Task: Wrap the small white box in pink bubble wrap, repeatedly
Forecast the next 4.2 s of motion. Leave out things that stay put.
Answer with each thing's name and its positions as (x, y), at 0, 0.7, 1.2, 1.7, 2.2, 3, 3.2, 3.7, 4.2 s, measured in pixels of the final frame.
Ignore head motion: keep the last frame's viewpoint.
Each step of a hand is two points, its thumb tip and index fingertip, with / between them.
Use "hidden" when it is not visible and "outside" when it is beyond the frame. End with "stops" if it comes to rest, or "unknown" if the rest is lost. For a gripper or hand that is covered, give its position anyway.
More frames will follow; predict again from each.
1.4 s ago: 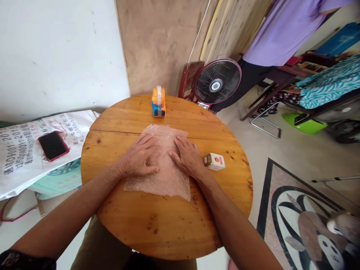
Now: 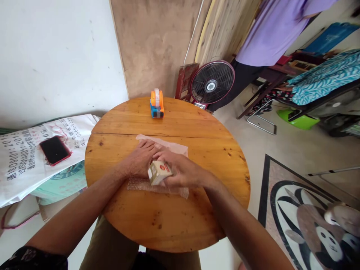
small white box with red logo: (160, 172) (163, 156) stops
pink bubble wrap sheet: (160, 165) (161, 165) (160, 163) (160, 165) (161, 161) (163, 159) (164, 151) (166, 148) (165, 146)
left hand: (161, 173)/(164, 152) (147, 158)/(158, 137) (149, 159)/(157, 139) (149, 159)/(158, 139) (149, 155)/(156, 139) (156, 178)/(157, 181) (160, 165)/(159, 168) (162, 153)/(160, 153) (161, 153)/(159, 153)
right hand: (163, 181)/(157, 169) (167, 164)/(164, 152) (165, 165)/(163, 151) (163, 159)/(160, 147) (176, 138)/(168, 128) (178, 136)/(168, 129) (178, 134)/(168, 128) (184, 138)/(168, 135) (172, 156)/(167, 143)

